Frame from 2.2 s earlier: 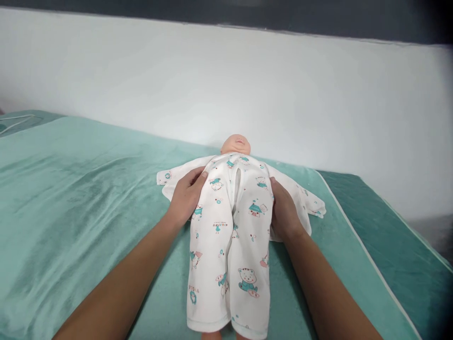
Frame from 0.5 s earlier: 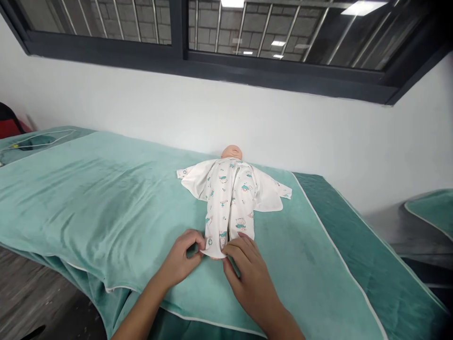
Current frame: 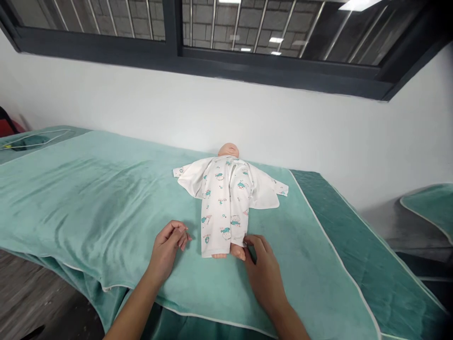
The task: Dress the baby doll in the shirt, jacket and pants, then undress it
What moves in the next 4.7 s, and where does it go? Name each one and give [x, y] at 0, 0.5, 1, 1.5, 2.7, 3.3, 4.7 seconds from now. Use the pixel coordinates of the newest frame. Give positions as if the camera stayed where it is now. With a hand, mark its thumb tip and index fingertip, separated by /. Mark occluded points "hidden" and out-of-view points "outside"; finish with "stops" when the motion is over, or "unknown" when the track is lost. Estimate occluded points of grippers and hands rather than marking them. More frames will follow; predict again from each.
white printed baby pants: [226, 208] [228, 211] [229, 209] [233, 209] [230, 217] stops
white printed baby jacket: [229, 176] [229, 176] [229, 176] [229, 176] [231, 181] [229, 184] [230, 194]
left hand: [183, 224]/[186, 232] [198, 206]/[203, 205] [215, 203]/[220, 198] [213, 198]/[214, 195] [188, 184]/[182, 180] [189, 183]/[187, 185] [229, 154]/[232, 156]
right hand: [246, 247]/[242, 241] [263, 251]/[261, 260] [240, 210]/[235, 202] unknown

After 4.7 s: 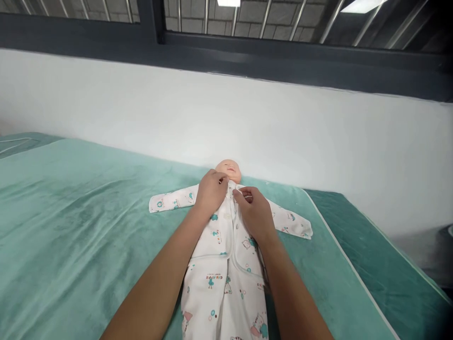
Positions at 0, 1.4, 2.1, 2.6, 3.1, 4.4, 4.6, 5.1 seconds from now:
left hand: [225, 178]/[230, 179] [227, 177]/[228, 180] [230, 180]/[232, 181] [233, 180]/[232, 180] [236, 182]/[233, 179] [227, 197]/[229, 200] [230, 201]/[230, 205] [232, 192]/[231, 197]
right hand: [236, 190]/[239, 192] [237, 182]/[235, 185] [232, 183]/[233, 181] [228, 189]/[231, 184] [229, 192]/[231, 183] [240, 210]/[243, 214] [239, 205]/[243, 213] [236, 193]/[237, 202]

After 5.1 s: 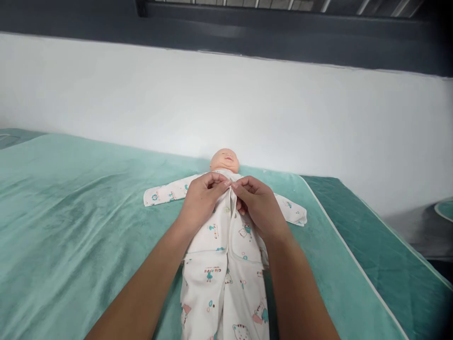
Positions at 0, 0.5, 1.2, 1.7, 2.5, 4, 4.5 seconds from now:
left hand: [229, 181]/[228, 186] [229, 182]/[229, 187] [229, 185]/[228, 190] [227, 191]/[226, 189] [222, 196]/[226, 191] [221, 199]/[219, 206] [220, 215]/[221, 219]
right hand: [233, 181]/[234, 191] [233, 179]/[238, 194] [233, 181]/[235, 193] [230, 181]/[228, 185] [229, 184]/[227, 184] [225, 218]/[239, 223] [229, 217]/[242, 227]

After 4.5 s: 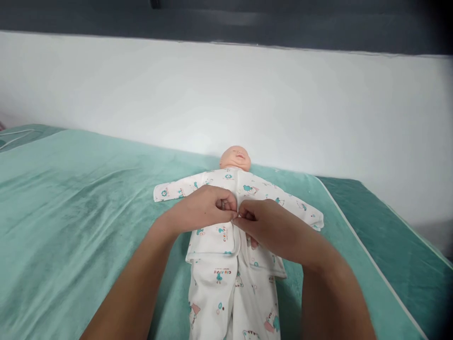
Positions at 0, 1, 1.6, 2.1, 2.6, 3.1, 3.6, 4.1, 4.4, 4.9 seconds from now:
left hand: [231, 215]/[232, 219] [245, 204]/[239, 204] [242, 203]/[235, 205] [242, 208]/[240, 204] [242, 214]/[231, 207] [233, 214]/[229, 206] [230, 215]/[228, 207] [232, 198]/[238, 202] [241, 204]/[234, 209] [233, 184]/[232, 195]
right hand: [241, 217]/[255, 229] [245, 189]/[253, 205] [236, 197]/[244, 216] [238, 187]/[241, 211] [236, 190]/[242, 212] [236, 191]/[243, 210] [230, 204]/[240, 209] [255, 176]/[257, 181] [244, 179]/[246, 182] [255, 178]/[249, 172]

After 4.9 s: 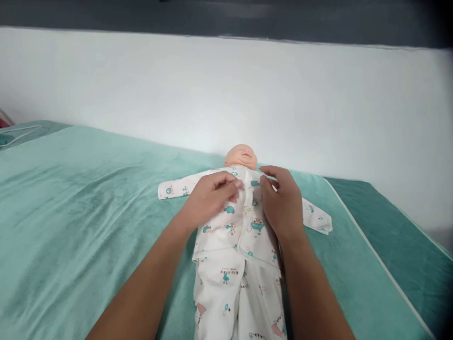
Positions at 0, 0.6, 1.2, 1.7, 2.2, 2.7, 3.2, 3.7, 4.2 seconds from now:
white printed baby pants: [239, 298] [239, 298] [239, 298] [239, 298] [239, 298] [236, 308] outside outside hidden
white printed baby jacket: [241, 214] [241, 214] [241, 214] [241, 241] [254, 278] stops
left hand: [241, 183]/[239, 194] [240, 178]/[251, 171] [226, 194]/[236, 183] [188, 284]/[196, 262] [178, 281]/[182, 280] outside outside outside [151, 281]/[154, 258]
right hand: [263, 178]/[257, 171] [252, 180]/[241, 176] [254, 203]/[242, 190] [282, 313]/[277, 288] [301, 324]/[297, 309] outside outside outside outside

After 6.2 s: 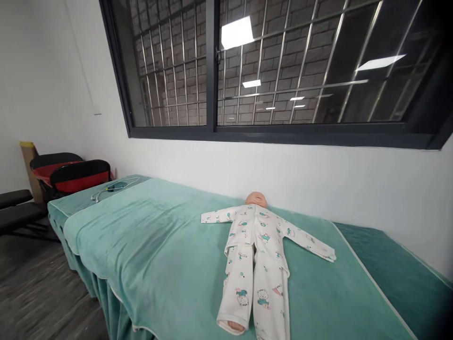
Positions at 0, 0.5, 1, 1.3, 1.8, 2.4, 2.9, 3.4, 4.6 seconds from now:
bundle of cream baby clothes: hidden hidden hidden [230, 291] [290, 281] [340, 273] stops

